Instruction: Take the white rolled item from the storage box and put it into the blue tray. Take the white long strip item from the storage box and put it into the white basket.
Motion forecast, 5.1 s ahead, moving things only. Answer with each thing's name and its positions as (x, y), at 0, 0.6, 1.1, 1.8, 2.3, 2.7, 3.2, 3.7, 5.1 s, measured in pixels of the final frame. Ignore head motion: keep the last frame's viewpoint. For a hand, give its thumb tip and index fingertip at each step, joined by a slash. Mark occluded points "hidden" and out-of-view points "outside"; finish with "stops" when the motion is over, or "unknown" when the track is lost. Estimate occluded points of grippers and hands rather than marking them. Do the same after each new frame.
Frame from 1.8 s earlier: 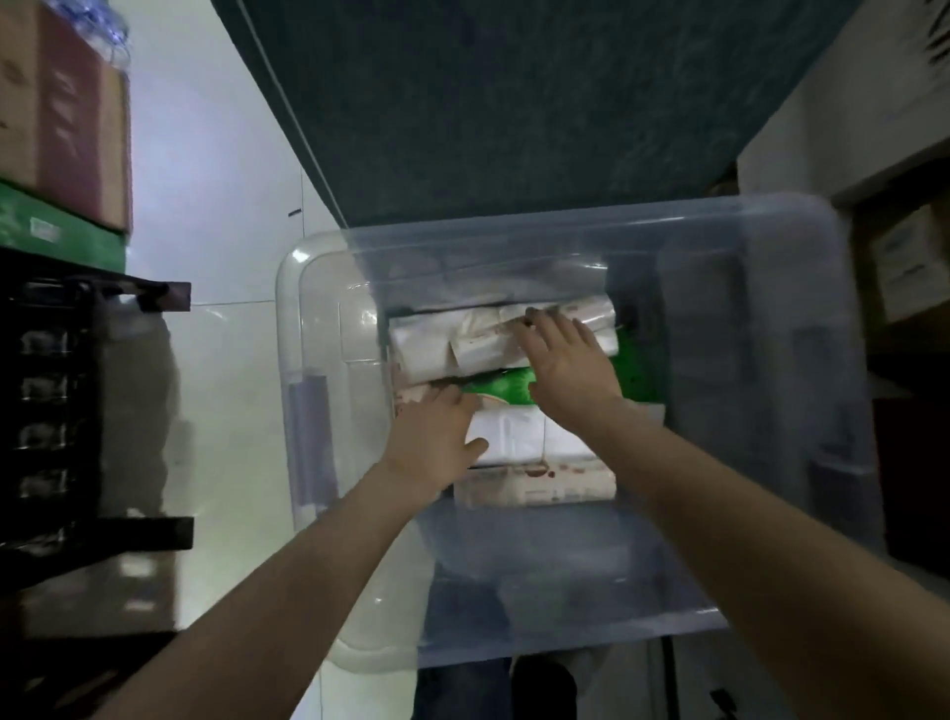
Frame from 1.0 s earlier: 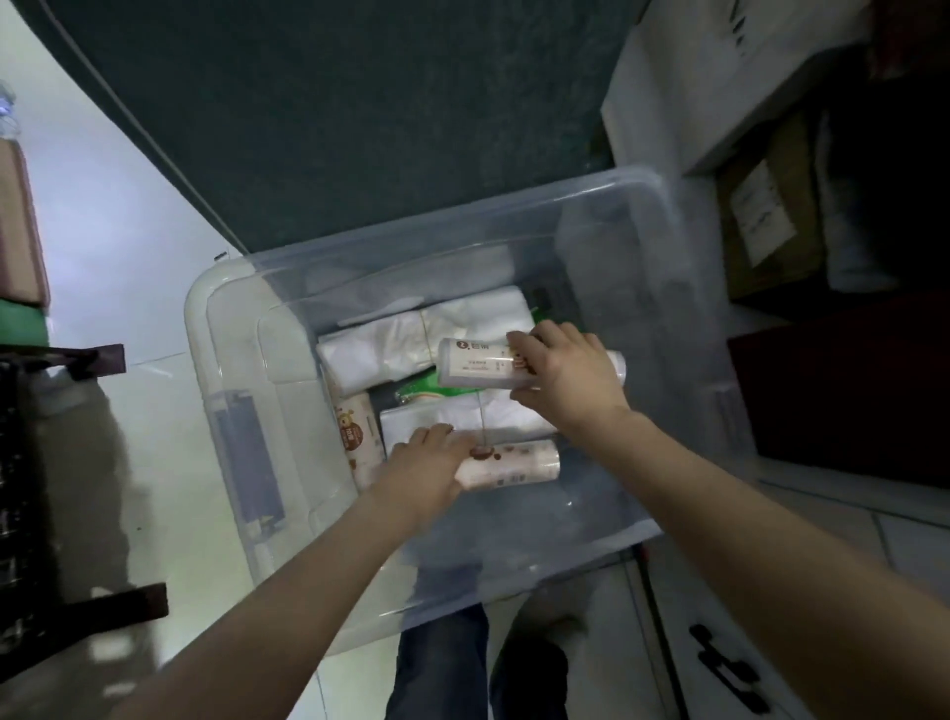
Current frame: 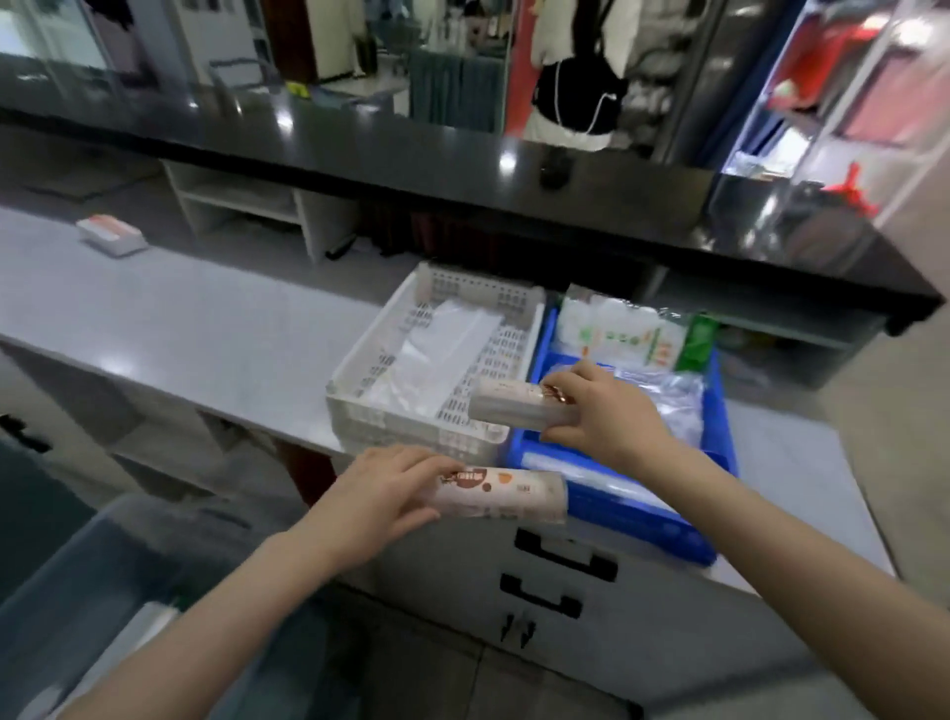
white roll with printed label: (546, 407) (591, 446) (601, 452) (602, 441) stops
white roll with brown and orange print: (482, 493) (586, 508) (596, 508) (603, 484) stops
translucent plastic roll: (594, 478) (594, 478) (594, 478) (647, 447) (687, 436) (630, 453) (611, 453) stops
wide white banded bundle of bags: (111, 661) (111, 661) (111, 661) (111, 661) (111, 661) (111, 661) (111, 661) (111, 661) (87, 701)
left hand: (440, 512)/(459, 462) (547, 510)/(572, 471) (556, 510)/(584, 472) (557, 488)/(586, 449) (603, 467)/(616, 439) (578, 455)/(593, 415) (564, 456)/(582, 415) (264, 574)/(267, 553) (96, 698)/(82, 685)
right hand: (542, 437)/(547, 391) (588, 459)/(592, 431) (652, 497)/(657, 492) (694, 458)/(684, 417) (756, 470)/(764, 428) (668, 481)/(671, 439) (648, 478)/(655, 436) (330, 498)/(322, 478) (168, 697)/(159, 688)

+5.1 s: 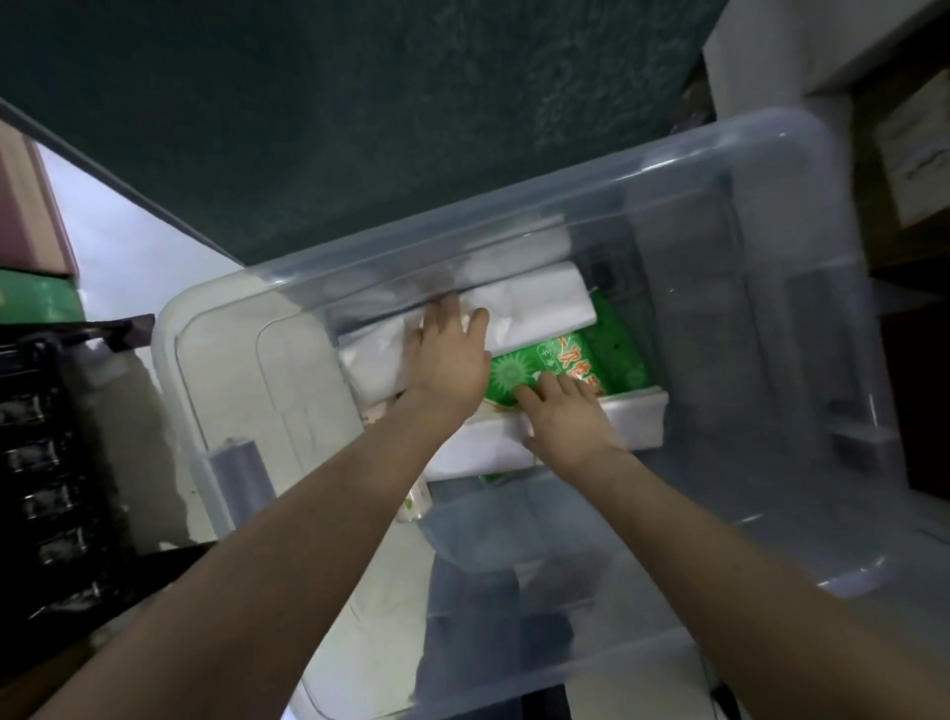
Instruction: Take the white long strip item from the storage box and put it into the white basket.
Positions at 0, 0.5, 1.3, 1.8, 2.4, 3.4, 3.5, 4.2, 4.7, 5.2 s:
wide white banded bundle of bags: (468, 330) (488, 365) outside hidden hidden hidden hidden hidden hidden hidden
narrow white banded bundle of bags: (542, 435) (581, 471) hidden hidden hidden hidden hidden hidden hidden hidden
left hand: (481, 347)/(474, 310) (490, 370)/(477, 327) (697, 547)/(707, 494) unknown
right hand: (532, 423)/(525, 390) (561, 464)/(548, 445) (864, 693)/(849, 605) unknown

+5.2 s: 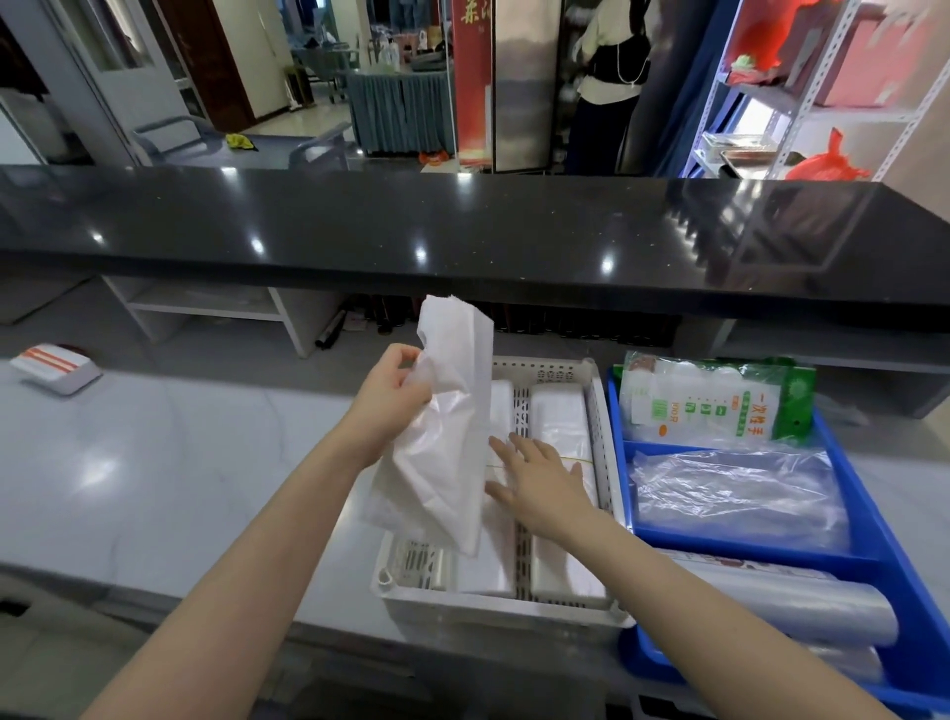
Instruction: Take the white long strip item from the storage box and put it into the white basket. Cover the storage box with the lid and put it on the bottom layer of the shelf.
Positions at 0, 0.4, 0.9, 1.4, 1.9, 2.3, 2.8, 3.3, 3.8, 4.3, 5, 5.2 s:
loose white plastic bags: (441, 428) (506, 478) (519, 474) (519, 475) (519, 475) (519, 475) (519, 475) (519, 475) (519, 475) (519, 475) hidden hidden
left hand: (424, 387)/(431, 368) (491, 469)/(467, 434) (506, 482)/(497, 421) (449, 512)/(439, 477) outside outside outside outside outside outside outside outside
right hand: (487, 480)/(494, 435) (546, 474)/(537, 427) (525, 490)/(539, 455) (495, 495)/(500, 461) outside outside outside outside outside unknown

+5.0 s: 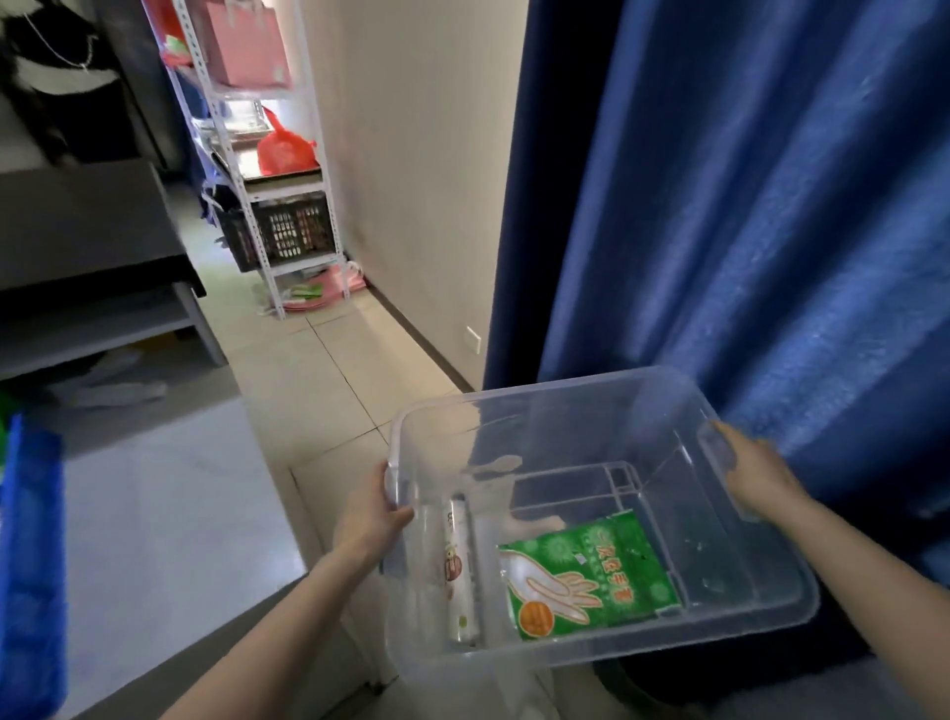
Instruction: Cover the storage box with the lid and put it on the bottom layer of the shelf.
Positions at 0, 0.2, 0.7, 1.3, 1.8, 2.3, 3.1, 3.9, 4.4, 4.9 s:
clear plastic storage box: (586, 527) (535, 465) (435, 359) (344, 248) (253, 207) (147, 192) (87, 154) (121, 150) (129, 163) (159, 214)
left hand: (413, 508)/(391, 460) (399, 458)/(374, 426) (325, 369)/(308, 358) (253, 252)/(235, 241) (170, 217)/(146, 212) (54, 192)/(32, 186) (8, 144)/outside (85, 133)/(92, 124) (116, 147)/(130, 142) (155, 196)/(165, 190)
right hand: (733, 466)/(712, 421) (645, 384)/(640, 366) (513, 294)/(497, 273) (406, 209)/(394, 196) (301, 171)/(287, 159) (206, 163)/(193, 153) (152, 142)/(147, 134) (166, 155)/(175, 151) (147, 169)/(164, 165) (173, 227)/(187, 222)

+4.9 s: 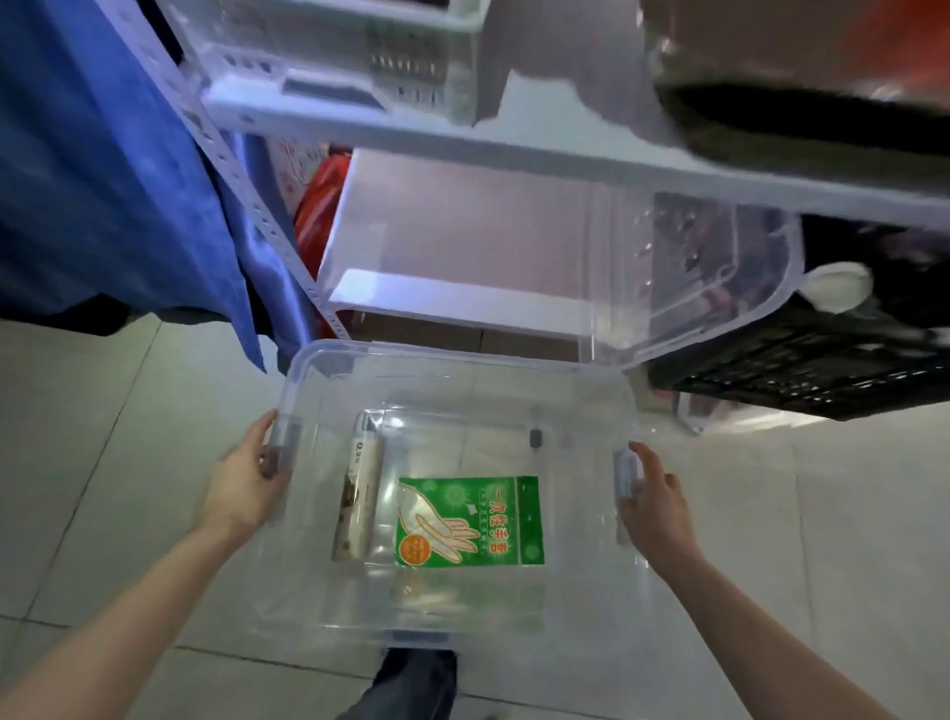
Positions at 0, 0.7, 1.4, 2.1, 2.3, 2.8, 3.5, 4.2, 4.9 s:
clear plastic storage box: (453, 502) (461, 478) (471, 478) stops
clear plastic lid: (690, 275) (690, 275) (665, 343) (652, 451) (604, 441) (471, 454) (474, 458) (469, 458) (460, 463)
left hand: (289, 465)/(276, 413) (354, 443)/(340, 412) (597, 403)/(623, 357) (645, 439)/(701, 408) (593, 447)/(604, 440) (472, 537)/(485, 522) (347, 478)/(330, 453) (334, 484)/(318, 462) (337, 489)/(319, 469)
right hand: (635, 499)/(634, 445) (592, 454)/(611, 420) (667, 408)/(692, 402) (711, 585)/(729, 586) (722, 566)/(738, 566) (618, 498)/(626, 483) (595, 483)/(613, 458) (592, 474)/(603, 453) (591, 481)/(602, 459)

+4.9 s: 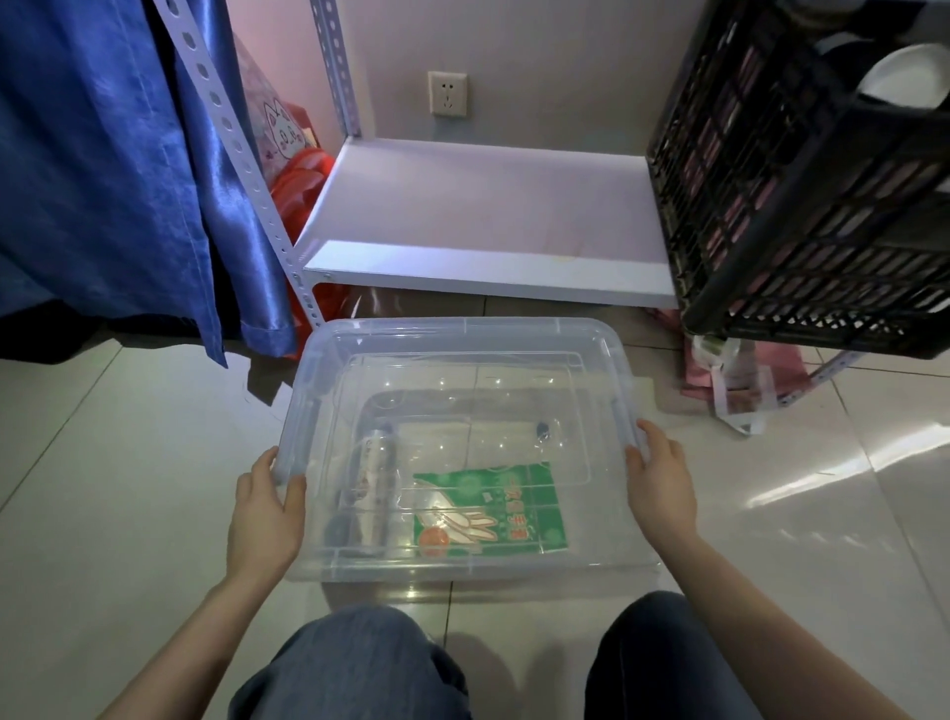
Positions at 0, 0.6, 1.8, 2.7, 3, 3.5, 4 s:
clear plastic storage box: (463, 475) (463, 475) (475, 474) (502, 312) (517, 242) (497, 184) (498, 137)
clear plastic lid: (463, 445) (469, 445) (475, 448) (504, 259) (523, 178) (503, 124) (504, 67)
left hand: (298, 473)/(276, 450) (293, 443)/(266, 446) (309, 447)/(282, 440) (217, 257)/(175, 196) (263, 188)/(225, 131) (317, 110)/(288, 61) (419, 115)/(404, 132)
right hand: (635, 446)/(644, 422) (628, 434)/(652, 419) (633, 446)/(649, 413) (802, 264)/(845, 200) (782, 202)/(824, 136) (725, 122)/(741, 84) (649, 116)/(659, 81)

